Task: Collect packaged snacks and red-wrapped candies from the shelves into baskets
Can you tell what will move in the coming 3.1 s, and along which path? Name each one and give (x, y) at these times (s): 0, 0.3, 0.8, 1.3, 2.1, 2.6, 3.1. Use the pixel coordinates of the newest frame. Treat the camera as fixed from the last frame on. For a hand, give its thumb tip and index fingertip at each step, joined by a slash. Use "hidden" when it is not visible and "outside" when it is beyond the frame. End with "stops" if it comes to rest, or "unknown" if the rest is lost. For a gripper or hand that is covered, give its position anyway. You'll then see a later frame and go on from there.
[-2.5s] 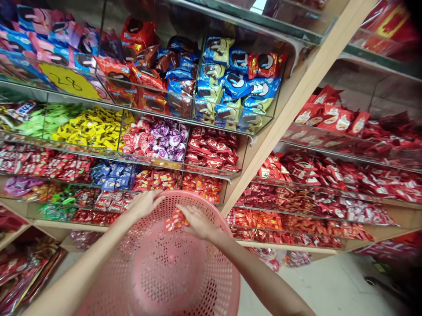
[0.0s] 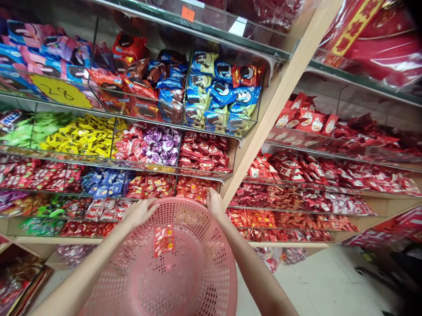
red-wrapped candy: hidden hidden hidden (207, 191) (172, 219) hidden hidden
right hand: (209, 196)/(204, 188) (210, 199)/(201, 196) (209, 199)/(201, 195) (205, 193)/(206, 185) (168, 230)/(171, 219) (160, 239)/(163, 224) (161, 231)/(165, 219)

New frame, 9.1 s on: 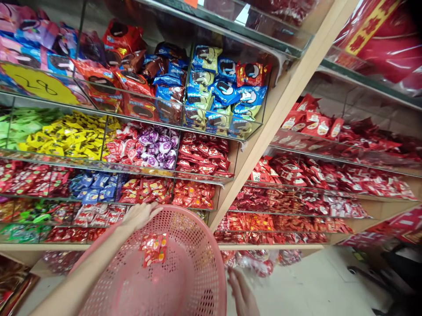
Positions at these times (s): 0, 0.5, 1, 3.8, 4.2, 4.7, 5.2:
pink plastic basket: (150, 274) (150, 275) (151, 280) (154, 271) (153, 266) (152, 266) (151, 271)
right hand: (230, 277)/(225, 269) (198, 196)/(193, 187) (194, 196)/(191, 189) (161, 243)/(167, 241) (168, 241)/(168, 240) unknown

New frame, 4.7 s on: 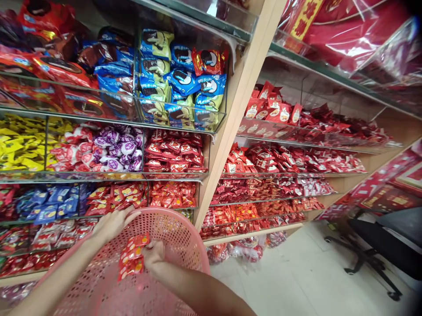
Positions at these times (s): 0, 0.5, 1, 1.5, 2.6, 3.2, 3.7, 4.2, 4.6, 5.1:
pink plastic basket: (129, 281) (129, 287) (130, 287) (130, 289) (129, 296) stops
red-wrapped candies: hidden hidden hidden hidden (167, 208) (152, 237) (147, 241) (145, 252) (133, 267) (136, 258)

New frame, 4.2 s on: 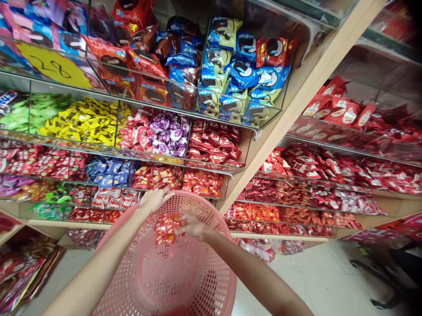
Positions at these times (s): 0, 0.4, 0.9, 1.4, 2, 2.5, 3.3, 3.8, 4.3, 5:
pink plastic basket: (166, 260) (165, 259) (165, 257) (165, 253) (165, 247) (164, 245) (163, 255) (162, 253) stops
red-wrapped candies: (178, 226) (168, 236) (170, 229) hidden hidden hidden hidden hidden hidden hidden
red-wrapped candy: hidden hidden hidden hidden hidden (204, 190) (187, 201) (168, 216) (169, 216) (173, 214)
right hand: (172, 234)/(174, 223) (159, 237)/(164, 233) (165, 236)/(169, 236) (201, 188)/(202, 190) (200, 190)/(208, 182) (203, 188)/(209, 186) (190, 199)/(195, 204) (169, 206)/(169, 207) (169, 212)/(172, 214) (177, 207)/(179, 214)

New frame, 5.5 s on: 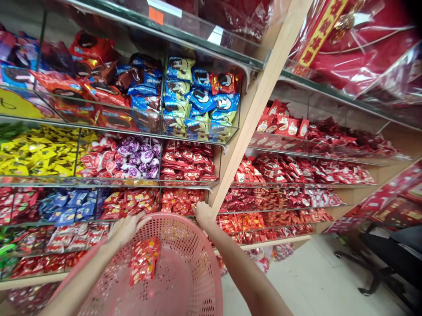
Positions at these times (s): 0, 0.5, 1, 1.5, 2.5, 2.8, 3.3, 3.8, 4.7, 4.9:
pink plastic basket: (141, 281) (142, 276) (142, 276) (141, 282) (141, 283) (141, 284) (139, 287) (136, 292) (136, 295) (136, 290)
red-wrapped candies: hidden hidden (190, 203) (185, 214) (180, 222) (180, 221) (177, 228) (174, 241) (171, 254) (171, 255)
right hand: (195, 207)/(196, 208) (195, 209)/(196, 208) (187, 204)/(190, 206) (190, 209)/(183, 218) (185, 218)/(183, 221) (184, 220)/(184, 221) (181, 223)/(178, 221) (173, 236)/(172, 236) (165, 249)/(166, 252) (165, 248)/(167, 253)

